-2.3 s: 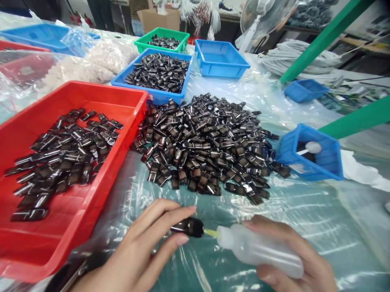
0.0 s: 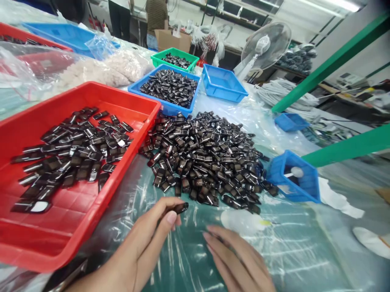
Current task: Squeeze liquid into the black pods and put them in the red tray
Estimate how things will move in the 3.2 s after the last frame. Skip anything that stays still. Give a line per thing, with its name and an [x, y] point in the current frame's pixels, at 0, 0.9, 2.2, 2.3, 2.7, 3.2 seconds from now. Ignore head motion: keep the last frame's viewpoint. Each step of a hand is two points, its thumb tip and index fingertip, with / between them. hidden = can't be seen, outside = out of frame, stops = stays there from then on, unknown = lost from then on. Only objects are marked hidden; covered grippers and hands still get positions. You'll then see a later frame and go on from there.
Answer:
black pod: [177, 208] [187, 233] hidden hidden hidden hidden
left hand: [175, 212]/[185, 206] [182, 242]/[201, 221] unknown
right hand: [219, 248]/[199, 230] [195, 221]/[187, 228] unknown

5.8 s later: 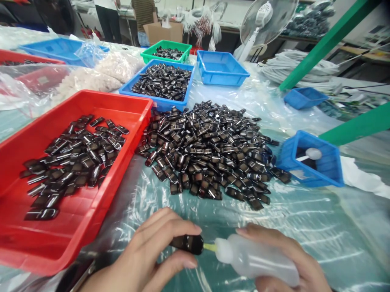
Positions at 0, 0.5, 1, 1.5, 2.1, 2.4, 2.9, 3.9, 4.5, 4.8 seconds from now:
translucent squeeze bottle with yellow nozzle: hidden hidden [255, 256] [253, 250] [252, 248] [251, 248] [256, 228] [242, 206] stops
black pod: [187, 243] [188, 242] [188, 236] [190, 234] [189, 236] [189, 236] [173, 209] [176, 216] [185, 234] [187, 246]
left hand: [197, 255]/[203, 234] [195, 251]/[202, 231] [192, 243]/[200, 224] [185, 240]/[201, 220] [187, 245]/[201, 223] [187, 244]/[200, 224] [171, 219]/[182, 198] [177, 224]/[188, 205] [184, 242]/[205, 226] [192, 247]/[212, 235]

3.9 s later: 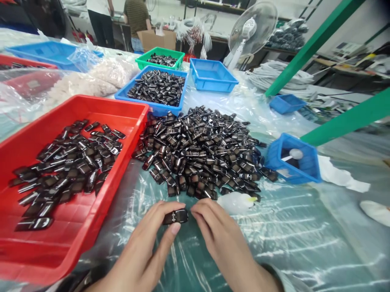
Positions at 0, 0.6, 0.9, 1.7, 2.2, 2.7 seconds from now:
translucent squeeze bottle with yellow nozzle: [235, 203] [235, 203] [235, 203] [234, 205] [231, 208] [238, 213]
black pod: [175, 217] [185, 232] [187, 243] hidden hidden hidden
left hand: [177, 224]/[186, 206] [184, 240]/[203, 223] [192, 244]/[209, 231] [153, 205]/[178, 184] [151, 200]/[173, 180] [182, 214]/[189, 213]
right hand: [197, 212]/[188, 217] [200, 227]/[199, 233] [198, 239]/[198, 232] [228, 210]/[227, 194] [224, 212]/[222, 197] [228, 220]/[226, 198]

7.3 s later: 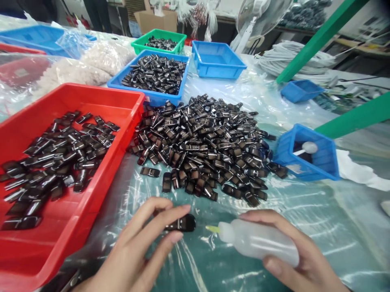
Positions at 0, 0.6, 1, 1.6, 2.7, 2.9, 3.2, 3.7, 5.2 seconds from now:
translucent squeeze bottle with yellow nozzle: hidden [247, 208] [247, 208] [247, 208] [247, 208] [247, 208] [246, 208] [247, 222] [252, 257]
black pod: [181, 224] [170, 208] [181, 229] [185, 237] hidden hidden hidden hidden hidden
black pod: [167, 182] [167, 182] [167, 182] [167, 182] [167, 182] [167, 182] [166, 189] [170, 222] [187, 245]
left hand: [173, 231]/[188, 210] [169, 219]/[176, 198] [178, 233]/[190, 216] [181, 243]/[196, 227] unknown

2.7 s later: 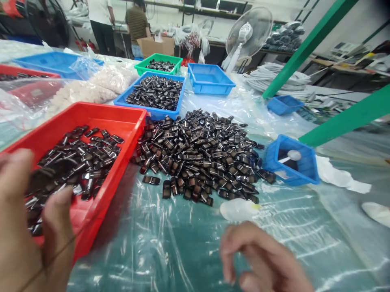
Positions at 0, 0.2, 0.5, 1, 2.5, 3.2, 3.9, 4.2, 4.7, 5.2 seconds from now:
translucent squeeze bottle with yellow nozzle: [239, 210] [239, 210] [238, 211] [238, 223] [242, 252] [241, 251] [243, 249] stops
black pod: [166, 189] [166, 189] [167, 196] [170, 225] [187, 245] [186, 245] [187, 237] [188, 240] stops
right hand: [241, 280]/[226, 253] [298, 228]/[314, 216] [229, 213]/[230, 199] [237, 223]/[236, 205] [231, 265]/[226, 230] [231, 267]/[225, 231] [233, 266]/[228, 230] [236, 271]/[229, 229] [235, 267]/[229, 228] [236, 264]/[229, 229]

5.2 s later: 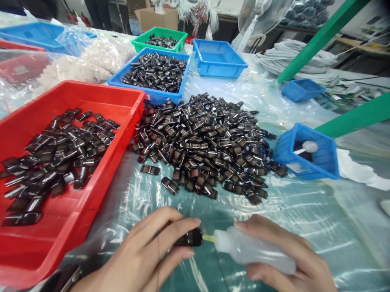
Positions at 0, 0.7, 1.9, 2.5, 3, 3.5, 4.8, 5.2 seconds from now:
translucent squeeze bottle with yellow nozzle: [255, 250] [251, 215] [243, 204] [243, 204] [243, 204] [243, 204] [243, 211] [243, 220]
black pod: [188, 238] [167, 208] [174, 218] [182, 238] [190, 257] hidden hidden hidden
black pod: [170, 185] [170, 185] [170, 185] [170, 185] [170, 185] [170, 185] [174, 205] [166, 223]
left hand: [189, 251]/[198, 222] [167, 218]/[177, 196] [171, 228]/[183, 208] [180, 243]/[195, 225] [186, 266]/[210, 241] [143, 203]/[158, 172] [176, 202]/[179, 218] [186, 221]/[165, 240]
right hand: [242, 265]/[237, 227] [243, 220]/[242, 197] [194, 223]/[185, 228] [200, 243]/[205, 246] [200, 266]/[196, 243] [304, 233]/[328, 205] [258, 204]/[228, 201] [254, 222]/[234, 200]

